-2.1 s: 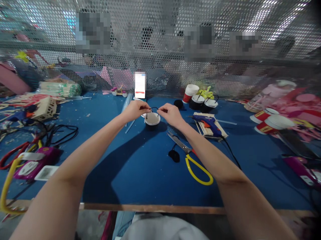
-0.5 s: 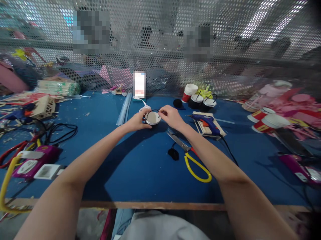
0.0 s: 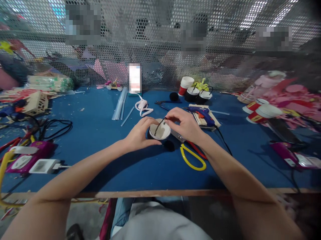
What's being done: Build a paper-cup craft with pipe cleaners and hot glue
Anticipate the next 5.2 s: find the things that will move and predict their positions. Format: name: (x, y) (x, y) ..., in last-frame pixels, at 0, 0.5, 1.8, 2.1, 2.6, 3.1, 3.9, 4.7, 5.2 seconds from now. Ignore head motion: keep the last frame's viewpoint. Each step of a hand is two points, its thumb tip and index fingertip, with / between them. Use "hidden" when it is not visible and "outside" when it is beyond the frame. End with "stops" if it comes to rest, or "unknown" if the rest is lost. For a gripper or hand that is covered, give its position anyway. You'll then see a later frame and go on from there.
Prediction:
black-wrapped paper cup with handle: (160, 132) (166, 147) (168, 149) (166, 146) (166, 148) (166, 148) (166, 148) (166, 147) (164, 146)
left hand: (161, 146)/(160, 125) (167, 161)/(167, 140) (162, 159)/(164, 158) (163, 157)/(162, 155) (161, 156)/(163, 156) (162, 157)/(162, 157) (162, 156)/(163, 157) (162, 156)/(162, 156) (161, 153)/(158, 139)
right hand: (168, 121)/(166, 121) (176, 136)/(171, 136) (177, 140)/(170, 140) (173, 140)/(170, 132) (172, 140)/(171, 140) (173, 139)/(171, 141) (173, 139)/(171, 141) (172, 138)/(170, 140) (174, 135)/(171, 127)

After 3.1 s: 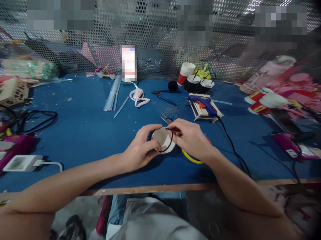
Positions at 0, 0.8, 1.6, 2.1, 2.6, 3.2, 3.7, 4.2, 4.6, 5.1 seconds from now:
black-wrapped paper cup with handle: (163, 141) (163, 140) (163, 140) (161, 138) (164, 156) (165, 156) (156, 135) (154, 134) (154, 133) (156, 132)
left hand: (158, 150)/(159, 151) (158, 150)/(159, 150) (159, 150)/(158, 149) (157, 146)/(154, 131) (163, 159)/(166, 140) (163, 159)/(166, 141) (161, 146)/(153, 122) (162, 149)/(153, 118) (163, 149)/(156, 119) (161, 149)/(153, 115)
right hand: (171, 131)/(168, 132) (171, 130)/(169, 132) (170, 130)/(167, 131) (172, 126)/(169, 117) (165, 139)/(166, 141) (164, 140)/(162, 136) (158, 143)/(160, 139) (159, 141)/(162, 141) (161, 139)/(164, 140) (171, 130)/(166, 126)

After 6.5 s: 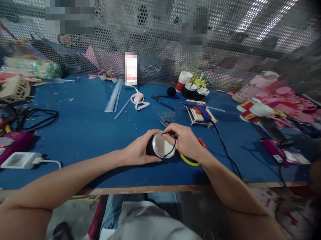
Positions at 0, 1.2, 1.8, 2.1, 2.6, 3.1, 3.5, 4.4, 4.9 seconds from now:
black-wrapped paper cup with handle: (161, 145) (158, 138) (159, 139) (159, 139) (160, 142) (160, 142) (158, 137) (148, 129) (148, 130)
left hand: (161, 163)/(164, 132) (160, 152)/(159, 126) (160, 156)/(160, 129) (160, 156)/(160, 128) (160, 160)/(162, 132) (160, 160)/(161, 133) (158, 153)/(158, 128) (148, 130)/(154, 123) (149, 134)/(154, 122)
right hand: (165, 135)/(165, 135) (165, 129)/(166, 124) (171, 125)/(170, 130) (172, 124)/(173, 131) (162, 136)/(163, 129) (161, 136)/(164, 131) (172, 122)/(174, 127) (160, 140)/(168, 151) (163, 142)/(156, 145)

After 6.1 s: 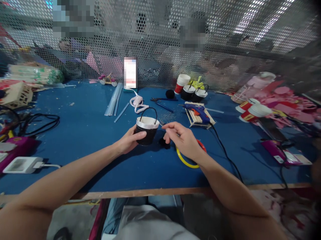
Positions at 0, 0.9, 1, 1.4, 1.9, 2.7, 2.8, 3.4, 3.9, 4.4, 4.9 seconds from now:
black-wrapped paper cup with handle: (146, 131) (170, 118) (182, 97) (192, 75) (184, 82) (191, 96) stops
red and white paper cup: (184, 79) (184, 79) (184, 79) (184, 79) (184, 79) (184, 79) (184, 79) (181, 79) (194, 56) (158, 133) (147, 128)
left hand: (146, 133)/(152, 123) (149, 141)/(157, 129) (149, 139)/(157, 130) (152, 142)/(158, 135) (152, 142)/(158, 136) (152, 142)/(158, 136) (152, 142)/(158, 136) (151, 141)/(158, 136) (152, 142)/(157, 136) (149, 135)/(151, 111) (148, 128)/(144, 120)
right hand: (168, 131)/(163, 132) (180, 97)/(180, 101) (194, 75)/(192, 80) (203, 60)/(202, 62) (193, 70)/(191, 73) (198, 76)/(197, 77) (194, 71)/(194, 73) (184, 82)/(184, 81) (197, 58)/(198, 59) (158, 139)/(158, 138) (151, 142)/(157, 118)

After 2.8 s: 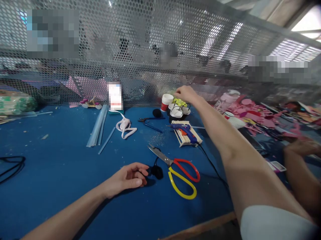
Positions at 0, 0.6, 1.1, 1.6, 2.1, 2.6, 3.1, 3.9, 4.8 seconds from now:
red and white paper cup: (168, 98) (166, 99) (174, 82) (147, 177) (135, 167) (143, 180) (141, 186) (136, 184) (133, 172)
left hand: (142, 182)/(149, 169) (141, 182)/(148, 169) (142, 182)/(148, 169) (136, 182)/(138, 145) (136, 167)/(131, 154) (146, 192)/(146, 162) (147, 194)/(144, 165) (145, 192)/(139, 162) (142, 176)/(135, 154)
right hand: (176, 94)/(176, 94) (169, 102)/(168, 101) (177, 84)/(177, 83) (147, 186)/(148, 180) (141, 184)/(145, 153) (143, 180)/(144, 156) (153, 170)/(144, 166) (166, 151)/(166, 161) (165, 164)/(164, 159)

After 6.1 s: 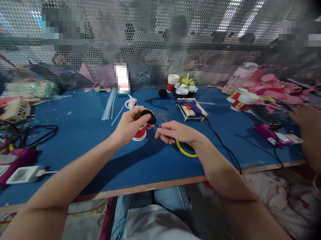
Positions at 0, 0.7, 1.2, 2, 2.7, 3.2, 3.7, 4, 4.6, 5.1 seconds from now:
red and white paper cup: (139, 133) (139, 133) (139, 133) (150, 126) (147, 126) (144, 121) stops
small bundle of black yarn: (148, 117) (124, 105) (125, 118) stops
blue hot glue gun: (191, 105) (191, 105) (191, 105) (188, 102) (187, 96) (171, 119) (170, 120) (170, 120) (171, 119) (172, 118)
left hand: (151, 115)/(150, 115) (113, 97)/(111, 100) (119, 109)/(118, 101) (151, 127)/(151, 113) (152, 124)/(151, 119) (153, 123)/(147, 116) stops
right hand: (158, 130)/(157, 138) (183, 100)/(179, 106) (166, 113)/(163, 119) (191, 105)/(193, 101) (183, 106)/(184, 107) (168, 126)/(166, 126) (169, 128)/(162, 128) (171, 128)/(162, 127) (172, 128)/(164, 126) (176, 127)/(165, 125)

